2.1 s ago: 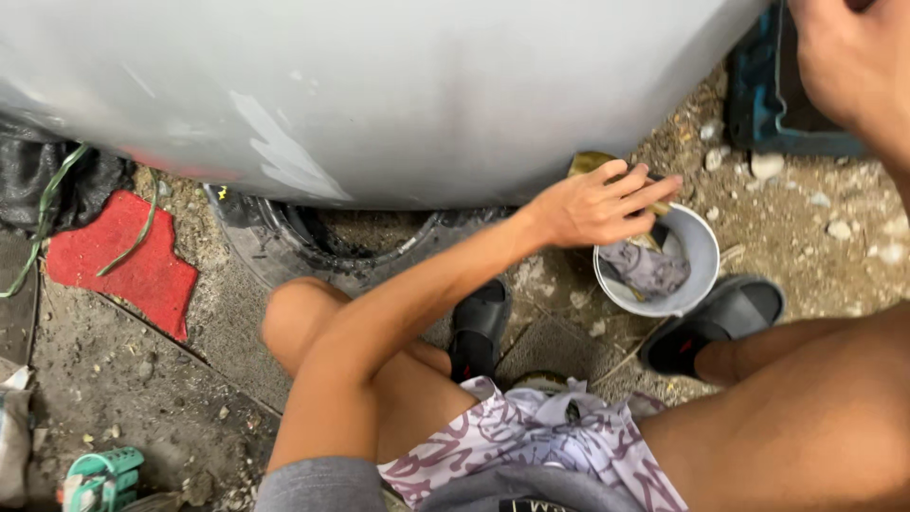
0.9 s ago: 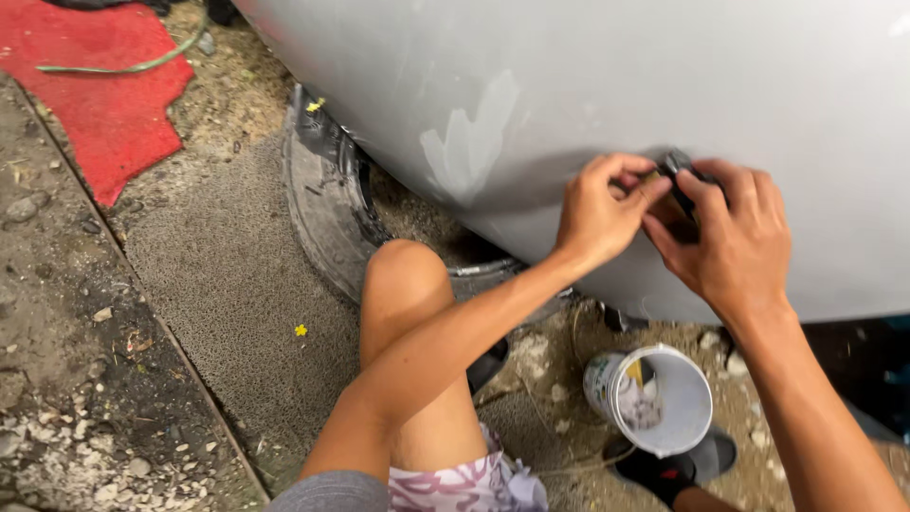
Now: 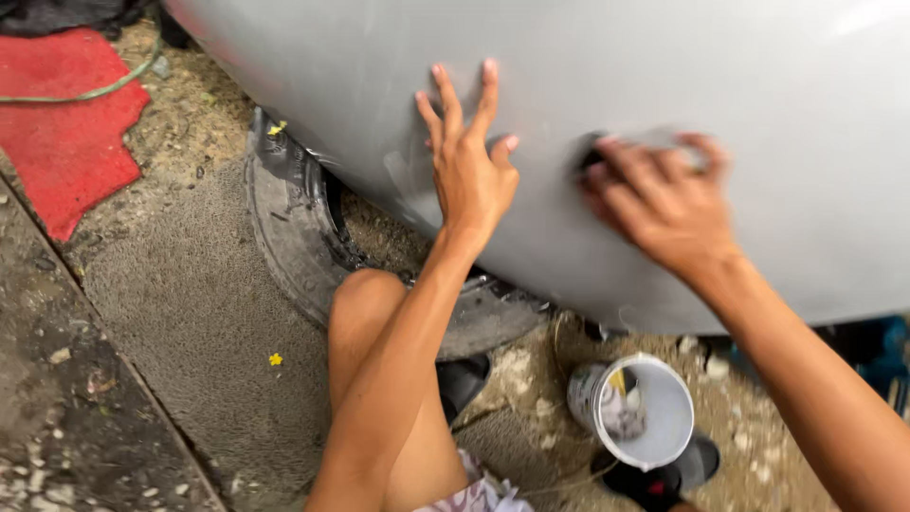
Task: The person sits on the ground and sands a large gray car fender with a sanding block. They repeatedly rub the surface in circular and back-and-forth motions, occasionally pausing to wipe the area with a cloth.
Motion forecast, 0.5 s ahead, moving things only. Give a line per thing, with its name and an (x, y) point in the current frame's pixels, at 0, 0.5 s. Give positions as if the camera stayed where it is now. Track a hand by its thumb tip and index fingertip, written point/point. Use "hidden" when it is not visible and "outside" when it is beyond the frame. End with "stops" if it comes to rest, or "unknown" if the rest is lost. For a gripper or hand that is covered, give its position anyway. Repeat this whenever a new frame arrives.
black and yellow sanding block: (614, 162) (576, 256)
right hand: (604, 180)/(605, 161) (569, 269)/(556, 253)

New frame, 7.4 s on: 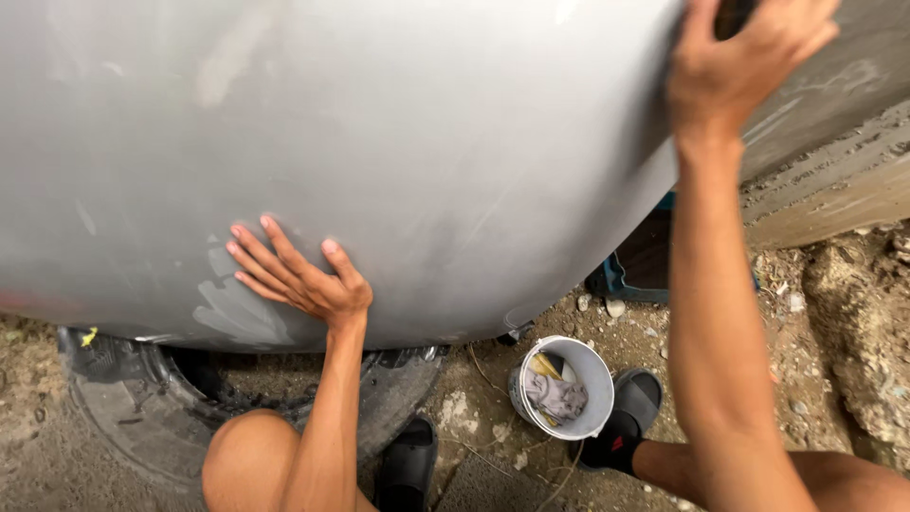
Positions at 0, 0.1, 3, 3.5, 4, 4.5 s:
black and yellow sanding block: hidden (614, 70) (348, 78) (623, 46) (476, 333) hidden

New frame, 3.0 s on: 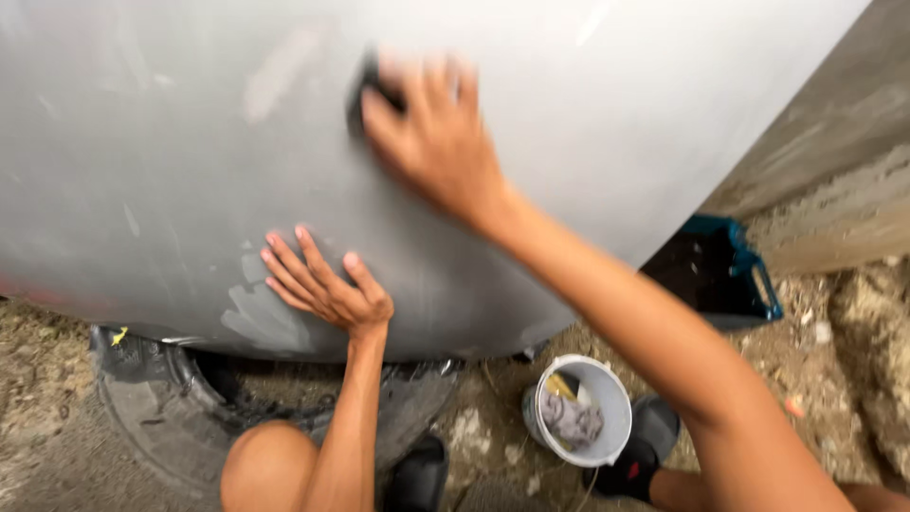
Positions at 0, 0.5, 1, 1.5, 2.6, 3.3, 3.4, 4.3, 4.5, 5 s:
black and yellow sanding block: (378, 97) (647, 72) (490, 350) hidden (638, 166) (554, 174) (545, 174) (524, 201) (525, 207) (468, 100)
left hand: (349, 253)/(298, 228) (350, 252)/(304, 225) (350, 255)/(303, 226) (352, 252)/(304, 223) (341, 240)/(299, 212) (580, 202)/(563, 158) (558, 203)/(553, 166) (526, 232)/(539, 177) (520, 233)/(537, 187) (463, 128)/(467, 74)
right hand: (414, 135)/(402, 111) (634, 117)/(634, 104) (492, 362)/(475, 358) unknown

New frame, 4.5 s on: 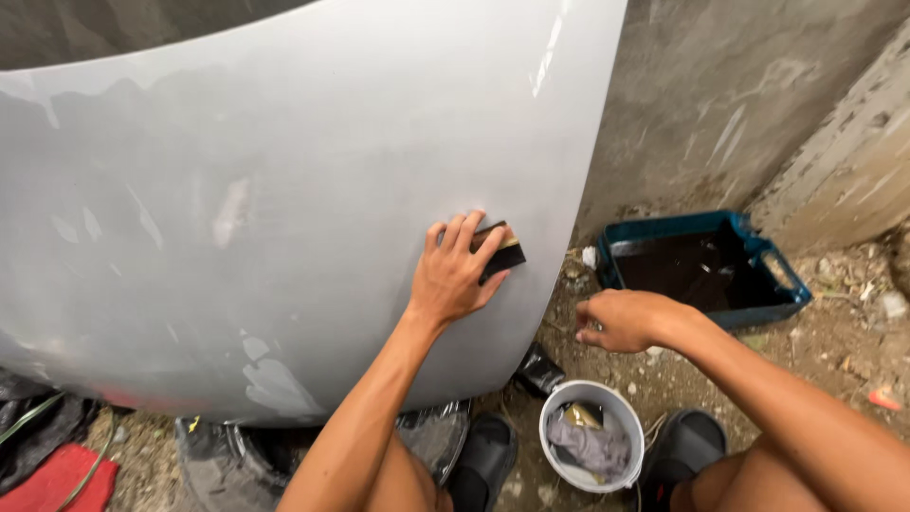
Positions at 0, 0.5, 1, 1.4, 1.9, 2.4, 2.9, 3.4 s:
black and yellow sanding block: (498, 249) (414, 178) (458, 70) (362, 248) (415, 59) (336, 256) (495, 268) (262, 144)
left hand: (504, 273)/(501, 229) (421, 199)/(404, 160) (459, 99)/(450, 63) (370, 260)/(380, 242) (427, 81)/(417, 50) (351, 269)/(350, 251) (491, 286)/(508, 266) (291, 156)/(269, 130)
right hand: (578, 338)/(583, 325) (556, 362)/(562, 348) (552, 361)/(559, 349) (549, 370)/(555, 356) (562, 358)/(569, 343) (582, 339)/(590, 319) (573, 294)/(574, 279) (568, 302)/(577, 282)

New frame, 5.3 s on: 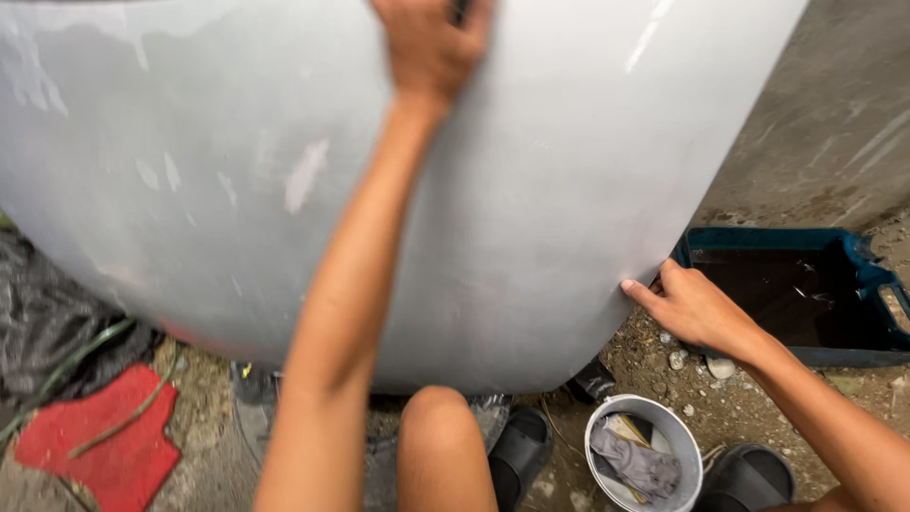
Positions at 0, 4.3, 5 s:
black and yellow sanding block: (455, 10) hidden (351, 93)
right hand: (627, 283)/(651, 268) (653, 275)/(657, 247) (659, 275)/(665, 250)

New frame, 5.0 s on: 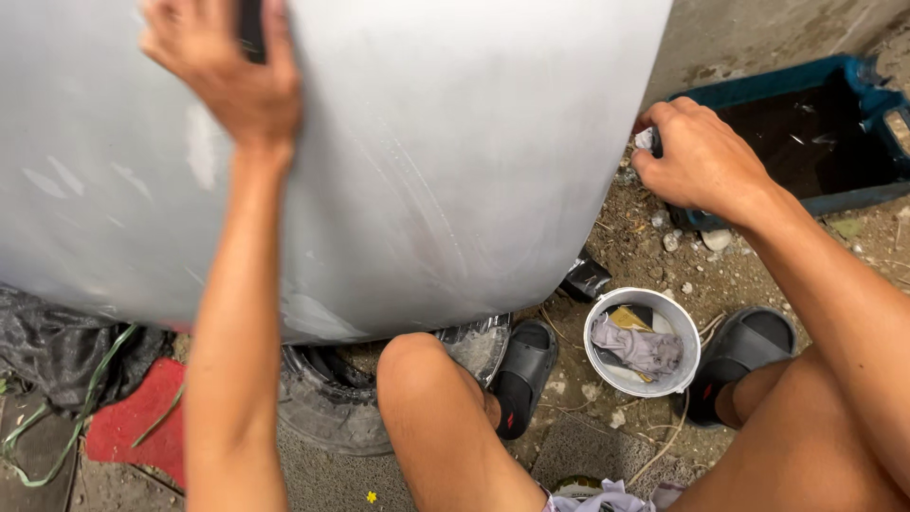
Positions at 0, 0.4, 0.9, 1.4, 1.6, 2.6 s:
black and yellow sanding block: (249, 26) (355, 281) (324, 154) (252, 298) (263, 280) (329, 326)
left hand: (279, 7)/outside (389, 278)/(415, 282) (362, 152)/(341, 129) (237, 283)/(229, 287) (247, 263)/(239, 268) (300, 314)/(308, 327)
right hand: (642, 157)/(647, 127) (620, 174)/(628, 140) (627, 158)/(663, 127) (661, 156)/(699, 109) (667, 154)/(710, 107) (689, 138)/(706, 125)

